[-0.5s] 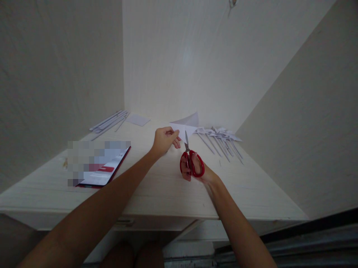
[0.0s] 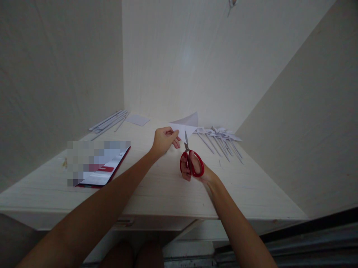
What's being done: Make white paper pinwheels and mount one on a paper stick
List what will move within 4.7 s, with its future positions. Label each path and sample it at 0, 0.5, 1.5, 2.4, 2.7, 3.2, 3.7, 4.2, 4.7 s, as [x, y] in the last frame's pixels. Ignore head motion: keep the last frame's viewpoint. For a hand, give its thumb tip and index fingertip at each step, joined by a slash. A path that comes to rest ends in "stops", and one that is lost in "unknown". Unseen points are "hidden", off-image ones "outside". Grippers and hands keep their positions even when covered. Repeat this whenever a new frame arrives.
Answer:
red-handled scissors: [189, 156] [189, 156] [189, 155] [189, 155] [189, 155] [189, 156] [200, 150] [211, 145] [207, 146]
creased white paper square: [185, 126] [185, 126] [184, 125] [184, 125] [184, 125] [184, 126] [176, 120] [181, 147] [186, 144]
left hand: [180, 131]/[177, 137] [180, 131]/[177, 137] [180, 131]/[177, 138] [180, 131]/[177, 138] [181, 131]/[177, 138] [179, 132]/[176, 139] [171, 127]/[170, 132] [174, 142]/[172, 145] [177, 133]/[175, 141]

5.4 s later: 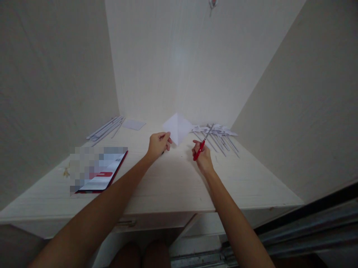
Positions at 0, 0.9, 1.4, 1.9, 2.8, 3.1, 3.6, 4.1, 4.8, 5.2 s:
red-handled scissors: [202, 144] [182, 156] stops
creased white paper square: [178, 129] [172, 125] [175, 126] stops
right hand: [195, 142]/[193, 142] [192, 149]/[172, 165] [191, 149]/[173, 165] [190, 148]/[174, 164] [191, 149]/[174, 165] [191, 149]/[174, 165] [190, 149]/[176, 165] [189, 148]/[180, 165] stops

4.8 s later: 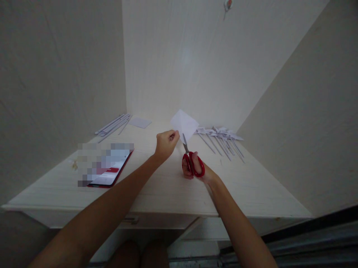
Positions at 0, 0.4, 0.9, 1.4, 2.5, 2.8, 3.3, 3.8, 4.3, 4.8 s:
red-handled scissors: [189, 156] [189, 156] [190, 157] [190, 156] [191, 156] [191, 157] [189, 160] [211, 147] [208, 147] [202, 149]
creased white paper square: [184, 125] [184, 126] [184, 126] [184, 127] [184, 125] [185, 125] [177, 123] [186, 140] [192, 139] [185, 132]
left hand: [178, 132]/[175, 142] [178, 132]/[175, 142] [178, 132]/[175, 142] [178, 133]/[174, 143] [180, 135]/[178, 144] [180, 135]/[178, 144] [171, 131]/[170, 139] [177, 137]/[178, 136] [185, 141]/[182, 138] [179, 137]/[179, 142]
right hand: [195, 150]/[186, 165] [194, 150]/[187, 166] [194, 151]/[188, 167] [193, 151]/[188, 167] [192, 151]/[190, 168] [192, 152]/[190, 169] [195, 156]/[183, 171] [202, 144]/[201, 148] [197, 147]/[202, 152] [194, 148]/[193, 152]

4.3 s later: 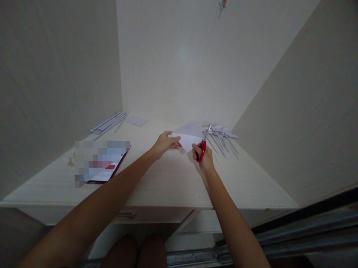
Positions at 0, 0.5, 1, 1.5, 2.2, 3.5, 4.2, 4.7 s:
red-handled scissors: [203, 144] [198, 146] [199, 143] [188, 150] stops
creased white paper square: [188, 136] [181, 129] [178, 124] [177, 124] [173, 120] [183, 124] stops
left hand: [180, 138]/[178, 135] [175, 135]/[175, 139] [172, 132]/[173, 136] [171, 131]/[172, 136] [168, 128]/[169, 133] [178, 131]/[178, 136] stops
right hand: [192, 144]/[197, 149] [190, 145]/[189, 149] [194, 144]/[190, 148] [183, 153]/[185, 153] [184, 155]/[183, 151] [196, 147]/[178, 157] stops

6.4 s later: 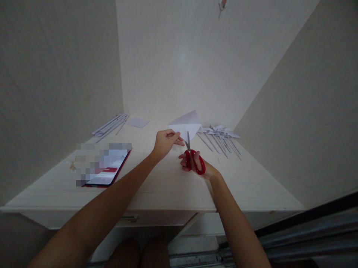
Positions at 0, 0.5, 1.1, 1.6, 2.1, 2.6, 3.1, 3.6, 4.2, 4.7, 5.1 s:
right hand: [197, 150]/[181, 159] [197, 150]/[181, 159] [198, 149]/[181, 159] [198, 148]/[182, 160] [197, 149]/[187, 159] [196, 149]/[187, 161] [196, 149]/[188, 161] [195, 149]/[190, 162] [193, 150]/[190, 163] [190, 152]/[190, 165] [190, 153]/[191, 166]

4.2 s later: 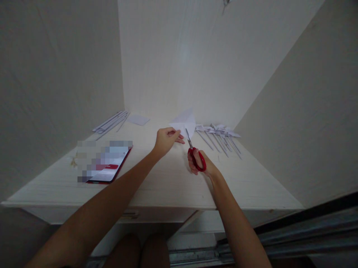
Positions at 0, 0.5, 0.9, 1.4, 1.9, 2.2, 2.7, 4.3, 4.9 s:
red-handled scissors: [192, 151] [191, 151] [191, 152] [191, 153] [191, 153] [198, 147] [204, 145] [198, 148] [200, 148]
creased white paper square: [185, 123] [184, 123] [183, 123] [184, 126] [183, 128] [175, 124] [186, 137] [181, 123] [177, 118]
left hand: [182, 131]/[180, 137] [182, 133]/[182, 139] [184, 134]/[183, 142] [184, 134]/[182, 143] [182, 133]/[181, 143] [176, 131]/[176, 132] [182, 138]/[181, 135] [178, 130]/[177, 136] [175, 127]/[172, 129]
right hand: [195, 148]/[191, 161] [191, 150]/[191, 163] [191, 151]/[191, 164] [190, 151]/[191, 164] [191, 152]/[188, 165] [197, 144]/[189, 153] [196, 144]/[196, 146] [189, 150]/[192, 155] [190, 148]/[192, 147]

